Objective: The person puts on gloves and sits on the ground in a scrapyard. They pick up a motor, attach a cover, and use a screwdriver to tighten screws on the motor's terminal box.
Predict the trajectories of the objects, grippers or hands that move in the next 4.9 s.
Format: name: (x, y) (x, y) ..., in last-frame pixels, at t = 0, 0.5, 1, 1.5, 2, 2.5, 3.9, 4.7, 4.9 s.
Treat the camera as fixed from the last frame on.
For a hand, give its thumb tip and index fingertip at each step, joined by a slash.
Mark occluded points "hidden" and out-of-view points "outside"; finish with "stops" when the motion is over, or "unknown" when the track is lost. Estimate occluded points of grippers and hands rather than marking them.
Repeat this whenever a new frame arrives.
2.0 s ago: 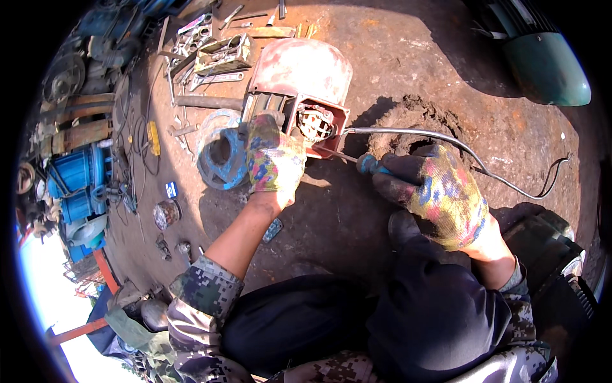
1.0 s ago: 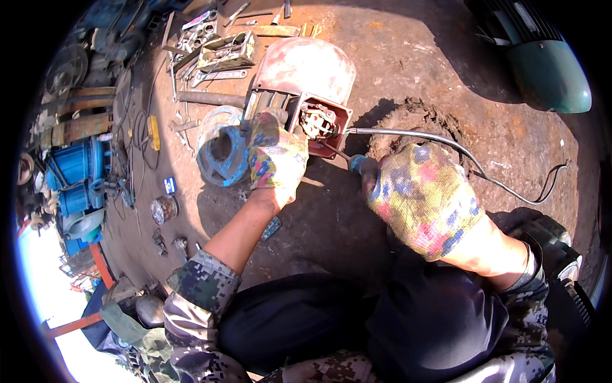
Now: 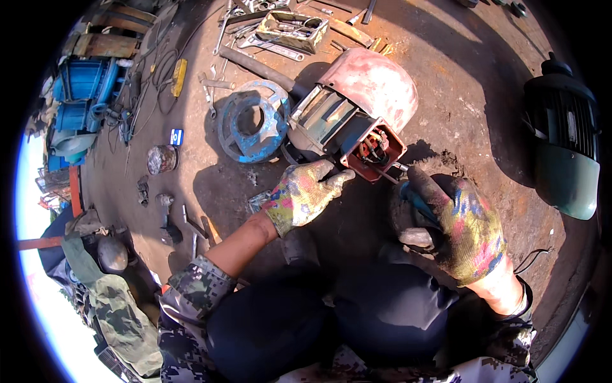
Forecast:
blue-handled screwdriver: (406, 190) (415, 186) (440, 202) (446, 205) (439, 202) (436, 195) (422, 200) (407, 187) (406, 185)
left hand: (345, 179)/(340, 179) (367, 197)/(357, 194) (366, 211)/(372, 194) (374, 204)/(373, 187) (370, 216)/(372, 195) (372, 216)/(374, 194) (322, 171)/(318, 151) (324, 161)/(316, 138) (329, 162)/(320, 139)
right hand: (414, 233)/(415, 175) (441, 211)/(422, 179) (450, 216)/(449, 188) (459, 217)/(451, 198) (430, 193)/(451, 207) (429, 185)/(444, 202) (435, 226)/(434, 200) (417, 204)/(417, 199) (416, 203)/(412, 198)

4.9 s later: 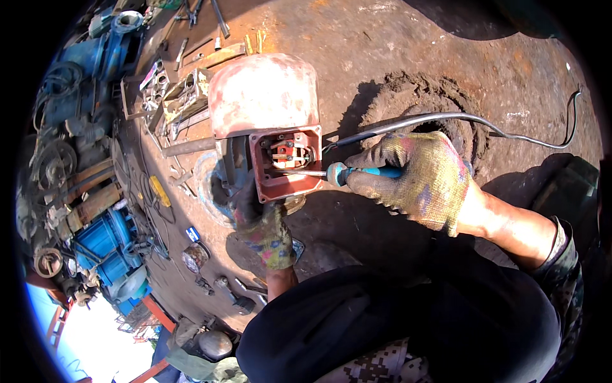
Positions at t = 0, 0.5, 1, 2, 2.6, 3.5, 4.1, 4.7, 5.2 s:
blue-handled screwdriver: (337, 173) (347, 172) (342, 168) (342, 171) (339, 183) (329, 176) (337, 171) (396, 148) (386, 144)
left hand: (278, 190)/(257, 176) (276, 186)/(255, 174) (277, 184)/(255, 173) (281, 184)/(261, 172) (274, 188)/(253, 177) (271, 191)/(251, 180) (286, 192)/(274, 188) (334, 205)/(315, 196) (308, 193)/(289, 193)
right hand: (360, 188)/(360, 179) (374, 182)/(383, 170) (372, 179)/(387, 165) (367, 177)/(366, 154) (364, 199)/(364, 177) (363, 201)/(368, 179) (353, 173)/(363, 168) (370, 132)/(423, 148) (355, 132)/(417, 152)

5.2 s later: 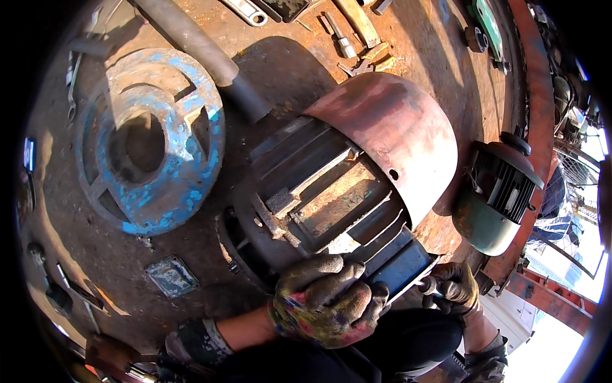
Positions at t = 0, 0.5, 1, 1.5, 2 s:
blue-handled screwdriver: (427, 285) (420, 287) (397, 284) (402, 283) (396, 273)
left hand: (367, 292)/(363, 292) (365, 308)/(363, 306) (357, 295)/(331, 277) (363, 303)/(314, 264) (353, 296)/(304, 266)
right hand: (441, 284)/(426, 291) (424, 286)/(420, 290) (407, 294)/(406, 280) (400, 296)/(402, 281) (400, 285)/(391, 274)

